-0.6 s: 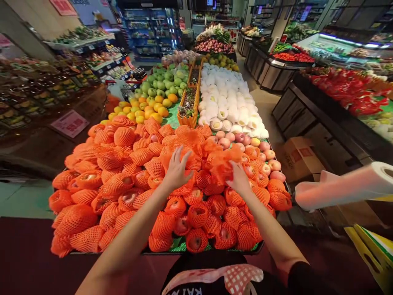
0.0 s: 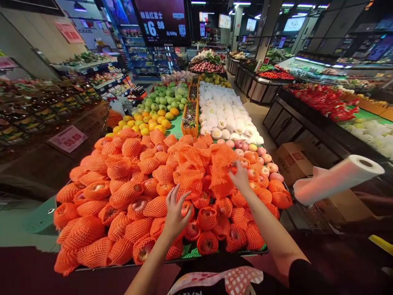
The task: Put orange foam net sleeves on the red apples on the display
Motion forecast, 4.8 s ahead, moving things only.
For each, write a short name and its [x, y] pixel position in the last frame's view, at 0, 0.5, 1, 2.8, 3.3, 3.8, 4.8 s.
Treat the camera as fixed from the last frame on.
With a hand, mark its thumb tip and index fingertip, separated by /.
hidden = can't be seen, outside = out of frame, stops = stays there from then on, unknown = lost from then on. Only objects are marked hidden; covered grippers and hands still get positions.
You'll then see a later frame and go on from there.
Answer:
orange foam net sleeve: [222, 176] [211, 201] [221, 253] [363, 243] [337, 227] [328, 253] outside
red apple: hidden hidden hidden [281, 170] [280, 173] [300, 213] outside
left hand: [190, 203]/[191, 193] [197, 236]/[190, 212] [199, 268]/[203, 270] [293, 176]/[287, 173] [284, 171]/[279, 176] [300, 215]/[295, 213] outside/[250, 273]
right hand: [229, 169]/[230, 167] [219, 213]/[221, 215] [239, 260]/[236, 264] [362, 253]/[357, 243] [353, 226]/[325, 216] [335, 248]/[319, 247] outside/[249, 279]

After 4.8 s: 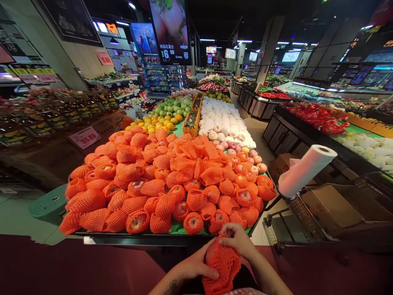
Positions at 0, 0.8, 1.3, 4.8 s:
orange foam net sleeve: [222, 265] [234, 257] [231, 254] hidden
red apple: [218, 256] [233, 255] [231, 251] hidden
left hand: [214, 282]/[226, 240] [232, 268]/[232, 235] [232, 246]/[232, 237] [230, 160]/[229, 157]
right hand: [216, 243]/[222, 238] [244, 270]/[233, 228] [237, 280]/[226, 230] unknown

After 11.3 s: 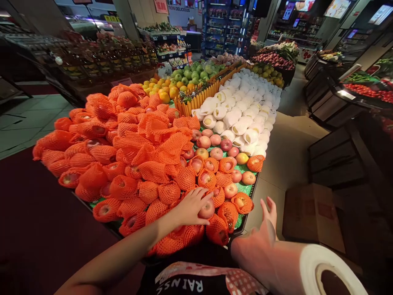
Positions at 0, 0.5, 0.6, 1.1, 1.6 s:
orange foam net sleeve: hidden [151, 159] [151, 161] [188, 289] [210, 272]
left hand: [210, 222]/[216, 193] [172, 151]/[170, 151] [171, 158]/[169, 155] [192, 261]/[195, 258] [191, 261]/[190, 253]
right hand: [262, 199]/[266, 194] [233, 286]/[234, 283] outside/[232, 287] [197, 275]/[196, 257] [209, 243]/[213, 248]

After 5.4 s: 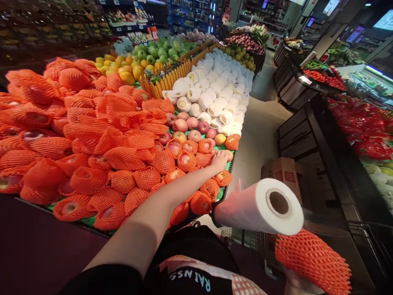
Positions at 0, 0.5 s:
left hand: [225, 164]/[229, 155] [229, 158]/[235, 150]

